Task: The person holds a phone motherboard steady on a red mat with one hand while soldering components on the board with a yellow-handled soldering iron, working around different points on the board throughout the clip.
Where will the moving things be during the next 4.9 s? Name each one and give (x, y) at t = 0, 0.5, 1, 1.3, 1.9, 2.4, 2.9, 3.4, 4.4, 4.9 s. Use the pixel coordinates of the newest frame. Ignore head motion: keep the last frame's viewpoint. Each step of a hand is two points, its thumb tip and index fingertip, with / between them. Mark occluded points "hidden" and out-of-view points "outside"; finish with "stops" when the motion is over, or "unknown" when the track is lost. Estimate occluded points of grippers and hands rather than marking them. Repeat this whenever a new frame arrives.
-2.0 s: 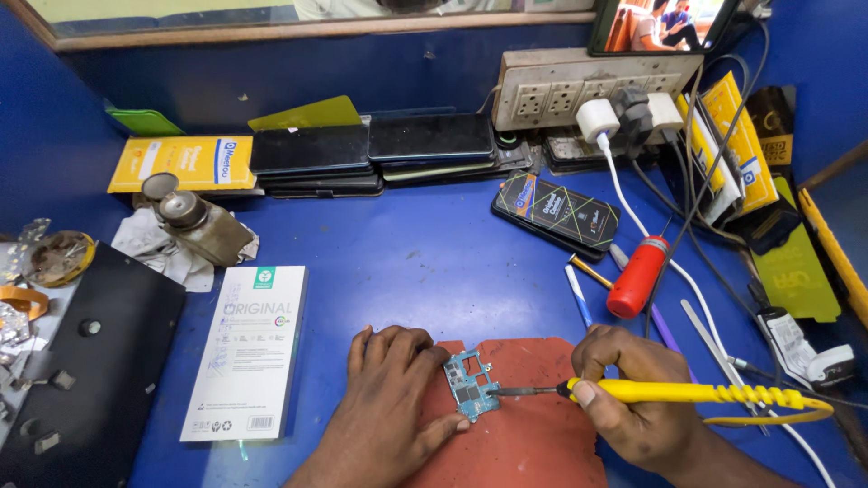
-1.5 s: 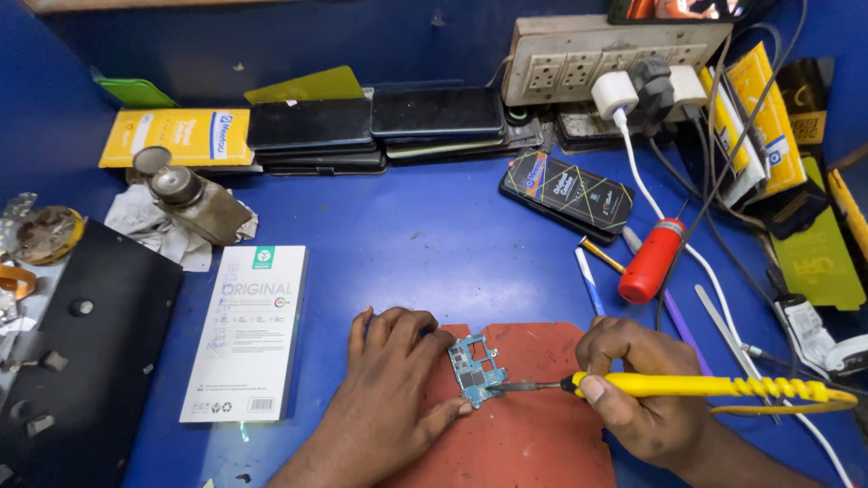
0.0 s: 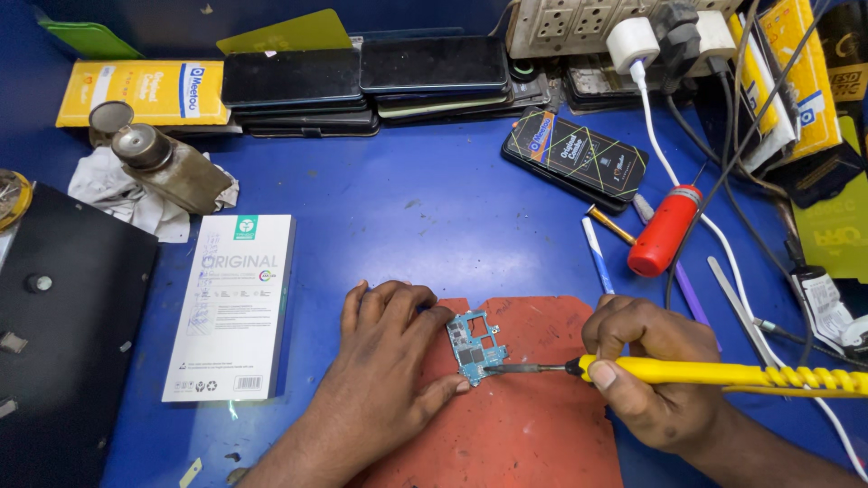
yellow-handled soldering iron: (678, 373) (675, 369) (672, 375) (670, 375) (667, 373) (665, 368) (662, 373) (660, 373) (652, 382) (659, 379)
right hand: (598, 360)/(608, 358) (593, 360)/(604, 355) (592, 364)/(604, 362) (592, 365)/(603, 362) (593, 363)/(603, 358) (593, 358)/(602, 353) (589, 359)/(598, 354) (586, 360)/(598, 355) (579, 366)/(590, 360) (585, 369)/(593, 360)

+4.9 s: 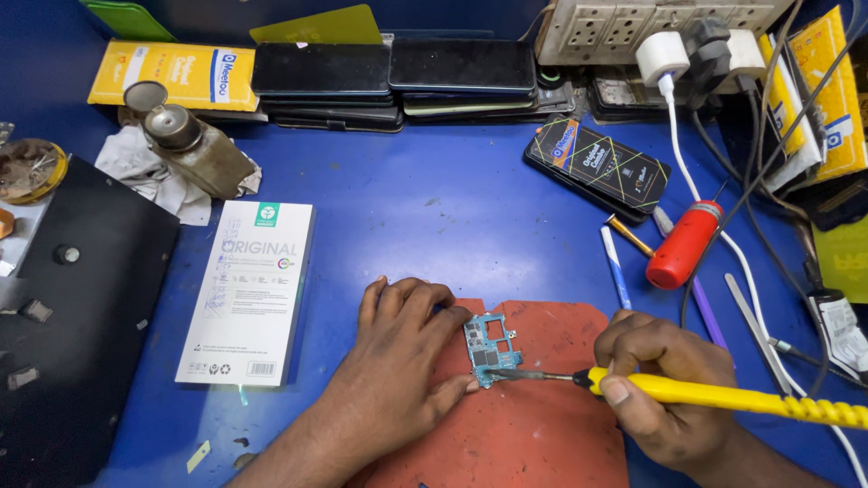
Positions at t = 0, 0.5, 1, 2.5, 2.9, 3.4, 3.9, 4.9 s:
yellow-handled soldering iron: (686, 393) (681, 394) (681, 399) (685, 395) (704, 393) (700, 389) (702, 390) (694, 394)
right hand: (609, 378)/(617, 370) (607, 382)/(615, 374) (605, 386)/(616, 379) (610, 379)/(619, 375) (624, 376)/(636, 374) (620, 374)/(633, 373) stops

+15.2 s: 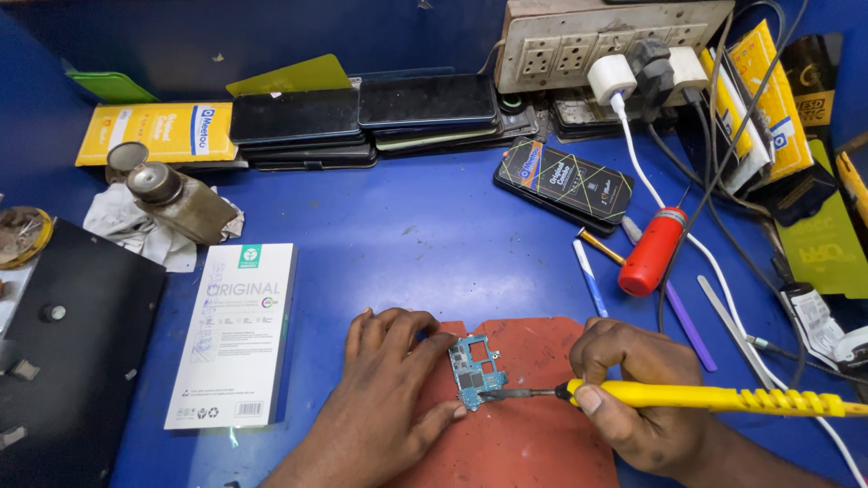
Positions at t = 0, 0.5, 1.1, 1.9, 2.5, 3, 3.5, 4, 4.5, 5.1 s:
yellow-handled soldering iron: (660, 396) (680, 390) (659, 377) (653, 375) (656, 374) (660, 375) stops
blue phone motherboard: (475, 370) (475, 374) (485, 406) (482, 400) (479, 399) (473, 402) stops
left hand: (457, 414)/(446, 337) (460, 416)/(448, 333) (449, 430)/(470, 344) (461, 440)/(460, 360) (449, 433)/(475, 343) (435, 420)/(464, 381) (461, 447)/(445, 396) stops
right hand: (586, 385)/(596, 383) (595, 373)/(607, 370) (590, 370)/(601, 368) (587, 367)/(598, 364) (588, 367)/(596, 364) (588, 370)/(596, 368) (588, 375)/(596, 370) (584, 375)/(593, 370) (587, 375)/(594, 370) (589, 371)/(599, 368)

